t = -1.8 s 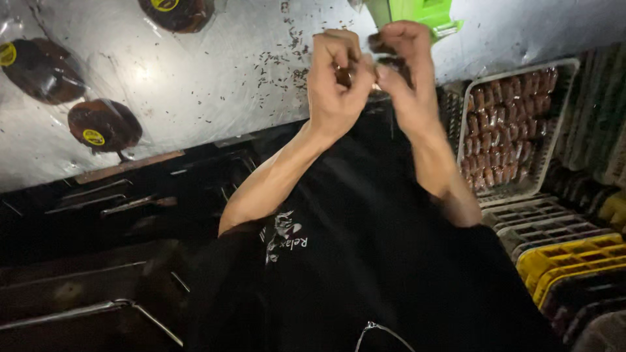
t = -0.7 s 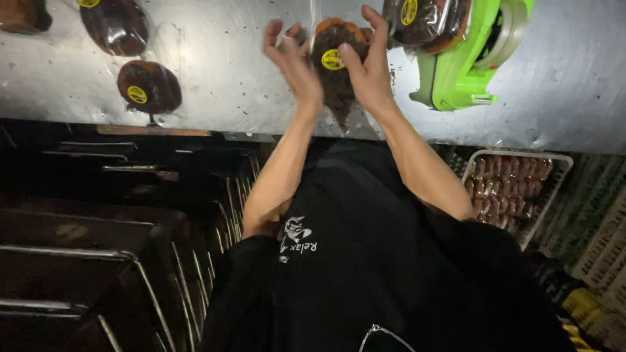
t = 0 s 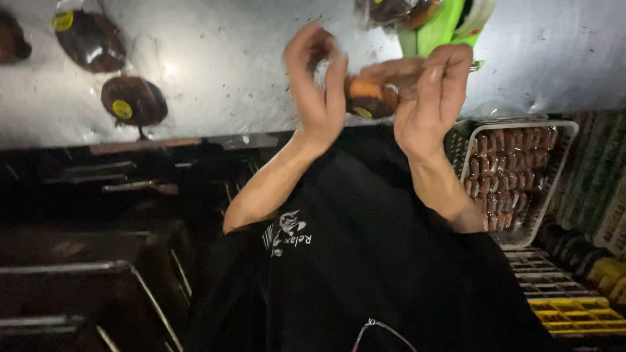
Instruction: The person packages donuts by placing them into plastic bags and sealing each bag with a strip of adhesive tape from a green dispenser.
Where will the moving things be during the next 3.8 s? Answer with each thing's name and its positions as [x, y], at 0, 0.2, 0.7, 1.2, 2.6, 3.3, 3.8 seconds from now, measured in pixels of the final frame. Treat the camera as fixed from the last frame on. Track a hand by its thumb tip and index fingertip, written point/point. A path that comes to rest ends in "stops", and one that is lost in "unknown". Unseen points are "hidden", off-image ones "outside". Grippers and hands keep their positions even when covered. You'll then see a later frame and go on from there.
bagged chocolate donut: [370, 98] [367, 94] [368, 79] [369, 92] [378, 73] outside outside
left hand: [346, 55]/[335, 41] [365, 68]/[361, 58] [365, 71]/[361, 54] [382, 72]/[357, 40] [365, 40]/[345, 39] outside outside
right hand: [434, 76]/[424, 70] [424, 67]/[423, 50] [375, 74]/[388, 61] [385, 83]/[393, 71] [377, 54]/[379, 25] outside outside

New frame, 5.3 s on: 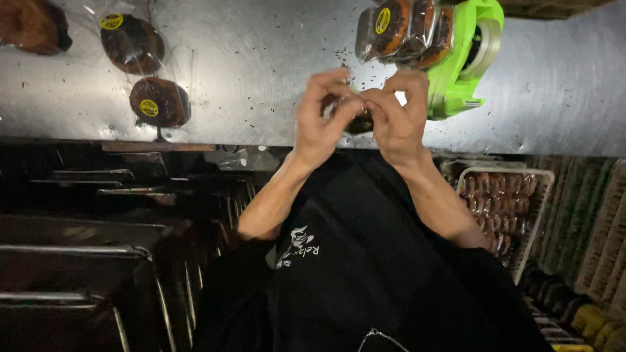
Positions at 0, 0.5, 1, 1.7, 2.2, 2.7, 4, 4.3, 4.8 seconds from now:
bagged chocolate donut: [350, 112] [348, 109] [376, 106] [378, 44] [357, 27] stops
bagged chocolate donut: [132, 44] [132, 44] [132, 44] [132, 44] [213, 32] [302, 20] [350, 73] [377, 117] [382, 127]
bagged chocolate donut: [159, 103] [159, 103] [159, 103] [159, 103] [193, 93] [237, 79] [257, 69] stops
left hand: [355, 98]/[340, 74] [344, 89]/[331, 87] [377, 79]/[362, 72] [370, 23]/[354, 10] unknown
right hand: [365, 100]/[370, 93] [456, 102]/[457, 108] [408, 121]/[405, 127] [406, 99]/[419, 75] [349, 114]/[352, 97] [299, 68]/[330, 19] [348, 82]/[372, 43] [441, 109]/[439, 99] [447, 99]/[447, 90]

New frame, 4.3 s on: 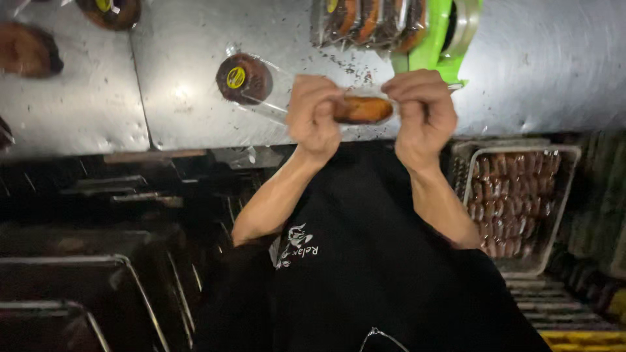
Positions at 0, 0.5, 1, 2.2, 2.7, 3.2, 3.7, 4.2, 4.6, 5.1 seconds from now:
bagged chocolate donut: [362, 109] [358, 120] [319, 100] [352, 88] [323, 94] [326, 39] outside [316, 6] [359, 37] [378, 60]
left hand: [324, 91]/[331, 83] [353, 96]/[346, 83] [310, 74]/[301, 47] [344, 65]/[326, 66] [313, 64]/[291, 62] [318, 36]/[301, 7] [308, 39]/outside [330, 3]/outside outside [385, 32]/outside
right hand: [406, 98]/[405, 87] [405, 88]/[406, 78] [324, 79]/[332, 72] [390, 107]/[393, 111] [340, 77]/[342, 70] [347, 72]/[354, 40] [383, 63]/[389, 34] [366, 71]/[381, 41] [347, 47]/[405, 2] [387, 43]/[397, 28]

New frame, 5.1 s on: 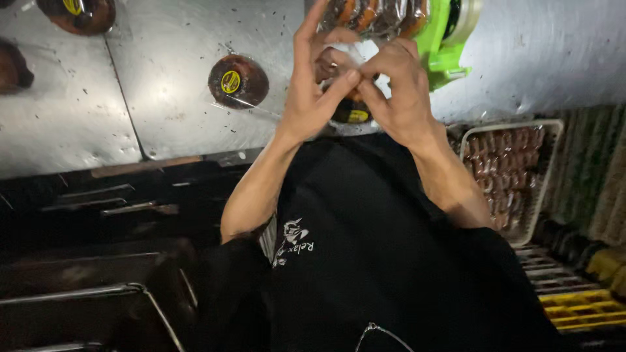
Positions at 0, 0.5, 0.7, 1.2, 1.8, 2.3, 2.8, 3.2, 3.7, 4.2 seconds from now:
bagged chocolate donut: [349, 96] [380, 90] [387, 76] [363, 100] [367, 100] [301, 29] [310, 9] stops
bagged chocolate donut: [239, 82] [239, 82] [239, 82] [239, 82] [239, 82] [239, 82] [234, 70] [344, 77] [343, 132] [402, 135]
left hand: [353, 72]/[328, 23] [390, 71]/[371, 50] [400, 65]/[388, 70] [371, 69]/[349, 68] [367, 68]/[347, 70] [307, 33]/outside [265, 72]/[219, 47] [289, 61]/[299, 43] [301, 102]/[316, 87] [390, 96]/[376, 82]
right hand: [356, 76]/[364, 65] [395, 68]/[403, 64] [420, 53]/[427, 54] [451, 50]/[452, 66] [385, 90]/[394, 71] [367, 69]/[373, 45] [350, 96]/[352, 70] [350, 84]/[375, 43] [391, 115]/[395, 98] [457, 89]/[446, 79]

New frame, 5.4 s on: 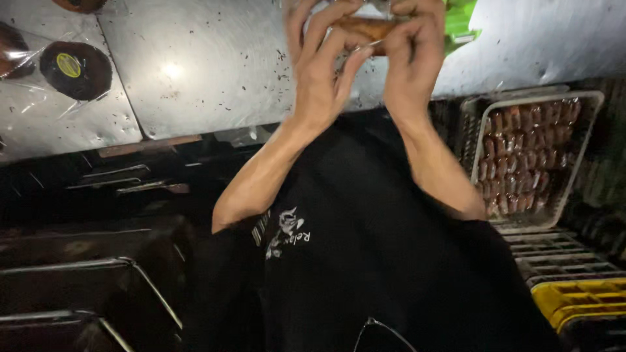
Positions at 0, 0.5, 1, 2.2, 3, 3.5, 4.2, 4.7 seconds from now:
bagged chocolate donut: [367, 32] [337, 73] [357, 62] outside stops
bagged chocolate donut: hidden hidden hidden outside [312, 91] [359, 128] [419, 62] [420, 73]
left hand: [364, 56]/[352, 50] [332, 42]/[314, 47] [347, 33]/[329, 39] outside [297, 111]/[297, 73] [301, 78]/[322, 75] [393, 31]/[403, 23] [419, 43]/[370, 6]
right hand: [392, 32]/[395, 37] [435, 15]/[437, 37] [372, 73]/[373, 78] outside [349, 76]/[362, 69] [454, 100]/[453, 79] [417, 60]/[450, 3] [430, 42]/[434, 32]

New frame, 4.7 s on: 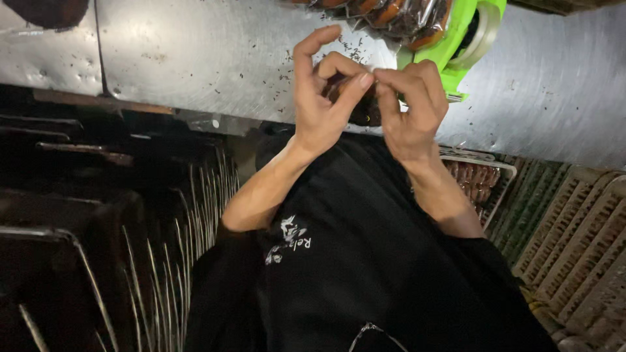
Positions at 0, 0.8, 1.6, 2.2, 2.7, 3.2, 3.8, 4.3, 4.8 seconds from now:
bagged chocolate donut: [360, 101] [342, 75] [356, 77] [319, 42] outside stops
bagged chocolate donut: hidden hidden hidden hidden hidden outside outside [269, 89] [303, 83]
left hand: [370, 76]/[336, 29] [345, 54]/[326, 55] [358, 45]/[337, 35] [303, 48]/outside unknown
right hand: [381, 79]/[384, 71] [369, 76]/[390, 77] [375, 107]/[370, 109] [331, 66]/[341, 60] [309, 52]/[318, 38] [188, 9]/outside outside [332, 85]/[344, 77] [327, 81]/[360, 59]

